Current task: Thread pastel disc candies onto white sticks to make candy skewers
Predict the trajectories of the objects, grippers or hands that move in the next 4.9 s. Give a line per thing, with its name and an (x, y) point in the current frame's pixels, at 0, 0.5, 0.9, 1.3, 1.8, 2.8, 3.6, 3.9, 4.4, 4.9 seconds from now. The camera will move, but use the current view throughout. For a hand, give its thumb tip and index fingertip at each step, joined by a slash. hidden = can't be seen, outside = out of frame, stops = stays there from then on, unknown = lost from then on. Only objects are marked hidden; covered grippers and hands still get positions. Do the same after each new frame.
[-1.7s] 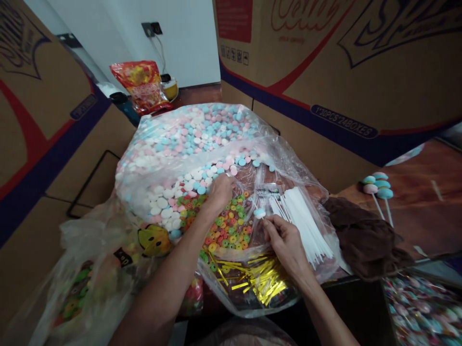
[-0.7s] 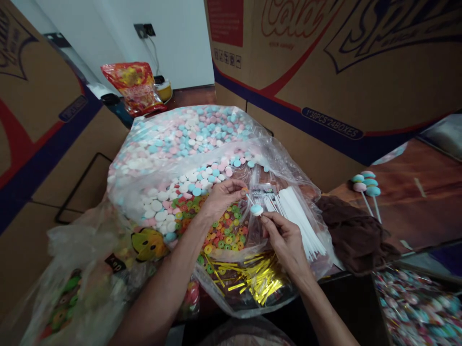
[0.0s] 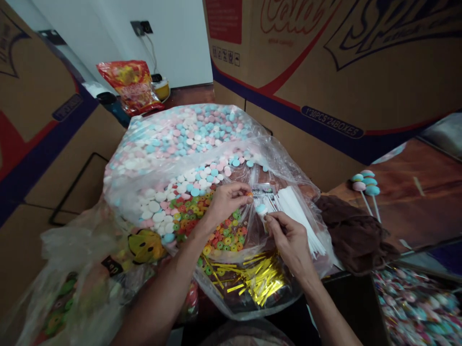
white stick skewer with candies: (262, 210) (260, 212) (258, 214) (258, 212) (257, 207) (262, 211) (263, 208) (273, 203) (270, 199) (265, 200)
orange ring candy: (250, 194) (251, 197) (251, 199) (253, 201) (255, 203) (259, 205) (261, 202) (263, 199) (267, 192) (259, 195)
pink and white disc candy: hidden hidden hidden hidden hidden hidden hidden (268, 211) (263, 207) (254, 205)
left hand: (254, 197)/(252, 192) (252, 194)/(252, 194) (253, 194)/(249, 192) (251, 194)/(249, 191) (257, 194)/(256, 195) (228, 174)/(231, 170) unknown
right hand: (267, 217)/(264, 224) (266, 219)/(262, 226) (262, 223)/(259, 230) (262, 219)/(259, 228) (259, 213)/(257, 223) (264, 216)/(265, 230) (266, 214)/(265, 223) (274, 203)/(272, 212) (263, 211)/(263, 202) (267, 214)/(263, 207)

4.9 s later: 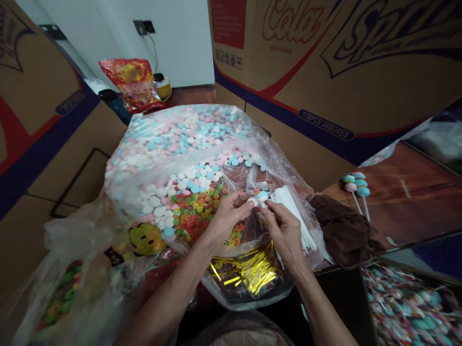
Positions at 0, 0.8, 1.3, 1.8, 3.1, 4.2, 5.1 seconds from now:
white stick skewer with candies: (262, 197) (252, 215) (251, 213) (251, 207) (251, 207) (248, 208) (261, 203)
orange ring candy: (257, 192) (248, 210) (247, 209) (248, 202) (248, 203) (245, 204) (260, 199)
pink and white disc candy: (252, 202) (237, 197) (243, 204) (244, 198) (244, 200) (242, 200) (257, 195)
yellowish ring candy: hidden hidden hidden hidden (240, 194) (238, 196) (254, 190)
left hand: (257, 202)/(253, 196) (240, 199)/(239, 190) (241, 205)/(247, 197) (227, 189)/(237, 185) (241, 197)/(241, 194) (240, 192)/(240, 188) (235, 163)/(238, 161)
right hand: (264, 210)/(260, 204) (259, 225)/(254, 228) (255, 221)/(255, 231) (255, 213)/(256, 223) (256, 215)/(253, 220) (253, 216)/(250, 223) (263, 206)/(262, 217)

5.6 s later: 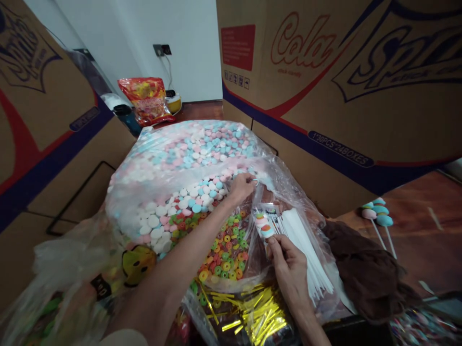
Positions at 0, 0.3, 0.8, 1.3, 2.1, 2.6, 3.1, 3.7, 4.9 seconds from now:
white stick skewer with candies: (267, 232) (269, 232) (265, 242) (260, 243) (255, 238) (255, 236) (318, 243) (371, 209) (391, 228)
orange ring candy: (266, 228) (267, 228) (263, 235) (259, 236) (255, 231) (255, 230) (310, 236) hidden hidden
pink and white disc candy: (263, 223) (264, 223) (260, 229) (256, 230) (254, 227) (252, 225) (305, 230) hidden hidden
yellowish ring candy: (260, 217) (262, 217) (257, 223) (253, 224) hidden hidden (302, 223) hidden hidden
blue and white disc candy: (256, 182) (254, 191) (250, 212) (249, 214) (253, 217) (250, 215) (298, 216) (364, 201) hidden
left hand: (252, 181)/(254, 181) (257, 185)/(261, 183) (253, 211)/(252, 207) (248, 215)/(252, 206) (249, 219)/(254, 213) (247, 216)/(250, 207) (260, 219)/(258, 207) (250, 214)/(247, 207) (218, 190)/(220, 195)
right hand: (270, 238)/(269, 251) (272, 238)/(270, 251) (269, 247)/(268, 259) (265, 247)/(264, 259) (259, 241)/(260, 258) (262, 241)/(259, 252) (327, 258)/(318, 264) (373, 217)/(362, 215) (312, 253)/(307, 248)

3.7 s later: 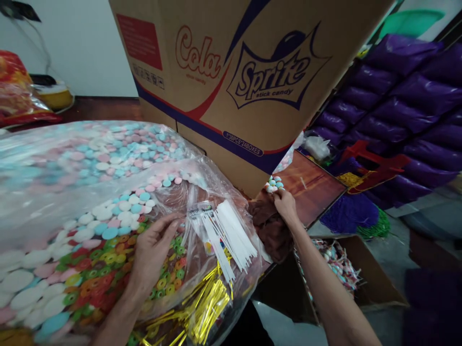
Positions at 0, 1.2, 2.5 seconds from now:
white stick skewer with candies: (274, 189) (285, 196) (285, 196)
left hand: (181, 222)/(180, 215) (141, 207)/(147, 211) (92, 225)/(102, 220)
right hand: (276, 195)/(272, 195) (235, 237)/(233, 234) (187, 247)/(187, 252)

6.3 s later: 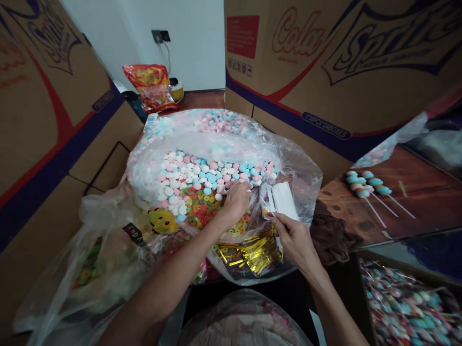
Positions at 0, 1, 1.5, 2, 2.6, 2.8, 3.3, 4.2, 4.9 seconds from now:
white stick for candy skewer: (271, 212) (256, 214) (249, 215) (247, 219) (265, 212) stops
blue and white disc candy: hidden (241, 202) (239, 201) (238, 206) (264, 210) stops
left hand: (248, 191)/(252, 190) (247, 206)/(244, 197) (242, 202)/(240, 194) (238, 207)/(239, 198) (249, 210)/(257, 204) (246, 209)/(251, 209) (247, 202)/(251, 203) (246, 200)/(250, 200) (248, 197)/(249, 197)
right hand: (272, 217)/(265, 217) (264, 222)/(259, 223) (257, 226)/(251, 224) (253, 226)/(246, 227) (266, 217)/(262, 222) (268, 220)/(264, 226) (265, 222)/(261, 228) (267, 221)/(263, 225) (267, 221)/(263, 224)

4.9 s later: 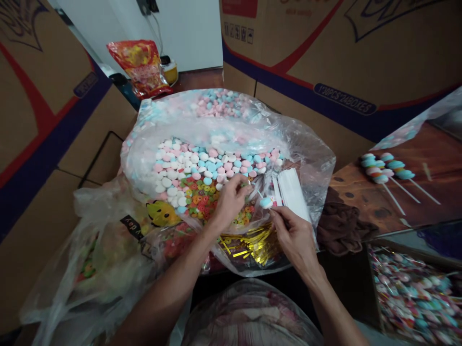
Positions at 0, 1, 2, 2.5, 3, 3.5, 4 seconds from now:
white stick for candy skewer: (266, 203) (256, 203) (257, 202) (260, 201) (266, 200) (264, 203) (260, 203)
blue and white disc candy: (266, 202) (254, 201) (257, 202) (259, 200) (266, 199) (263, 202) (259, 202)
green ring candy: (252, 185) (248, 193) (253, 197) (257, 195) (262, 195) (260, 197) (255, 198)
left hand: (251, 186)/(252, 186) (243, 180)/(246, 183) (253, 191)/(260, 192) (236, 183)/(242, 178) (248, 183)/(250, 182) (249, 182)/(253, 176) (248, 185)/(249, 177)
right hand: (272, 211)/(267, 214) (261, 209)/(256, 213) (258, 204)/(258, 214) (263, 207)/(259, 210) (269, 208)/(266, 216) (268, 210)/(263, 214) (265, 211)/(260, 215)

